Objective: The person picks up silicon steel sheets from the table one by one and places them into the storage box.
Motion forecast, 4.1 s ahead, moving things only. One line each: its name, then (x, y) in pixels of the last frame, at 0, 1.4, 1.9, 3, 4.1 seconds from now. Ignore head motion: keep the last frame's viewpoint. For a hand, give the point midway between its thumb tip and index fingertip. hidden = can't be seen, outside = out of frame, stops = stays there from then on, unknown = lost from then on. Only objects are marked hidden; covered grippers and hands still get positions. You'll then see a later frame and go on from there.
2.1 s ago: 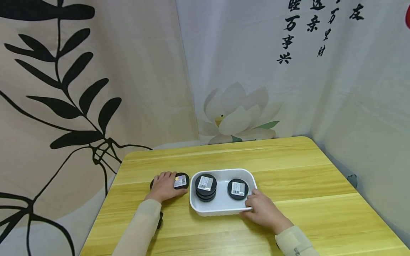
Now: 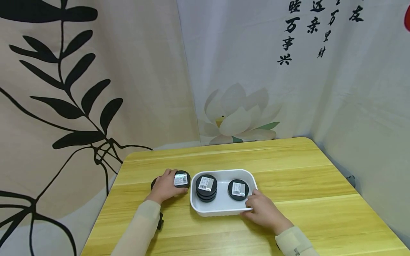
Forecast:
black round steel disc with barcode label: (181, 179) (184, 178) (183, 177) (187, 172) (196, 172)
left hand: (179, 179) (181, 178) (181, 176) (184, 172) (193, 171)

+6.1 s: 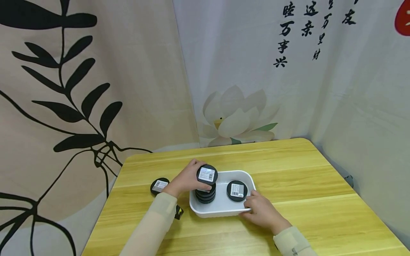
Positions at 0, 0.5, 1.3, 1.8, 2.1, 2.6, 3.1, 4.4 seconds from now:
black round steel disc with barcode label: (207, 175) (210, 175) (214, 175) (216, 177) (218, 177) (221, 179) (225, 179) (232, 182)
left hand: (205, 175) (209, 175) (211, 176) (214, 178) (216, 178) (219, 180) (224, 180) (230, 184)

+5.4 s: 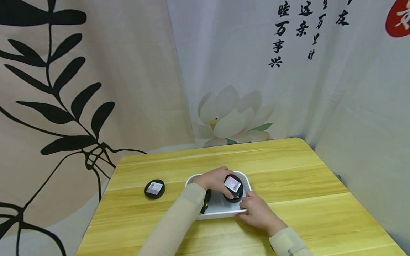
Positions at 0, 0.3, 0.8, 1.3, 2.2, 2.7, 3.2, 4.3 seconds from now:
left hand: (231, 187) (230, 187) (231, 189) (231, 190) (231, 191) (231, 191) (230, 188) (222, 185)

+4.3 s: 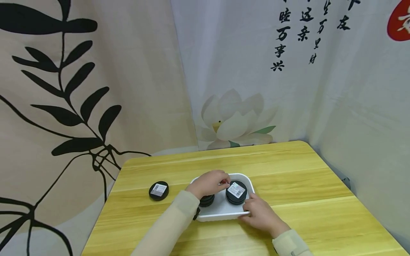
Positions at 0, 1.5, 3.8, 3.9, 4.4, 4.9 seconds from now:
left hand: (225, 186) (216, 188) unknown

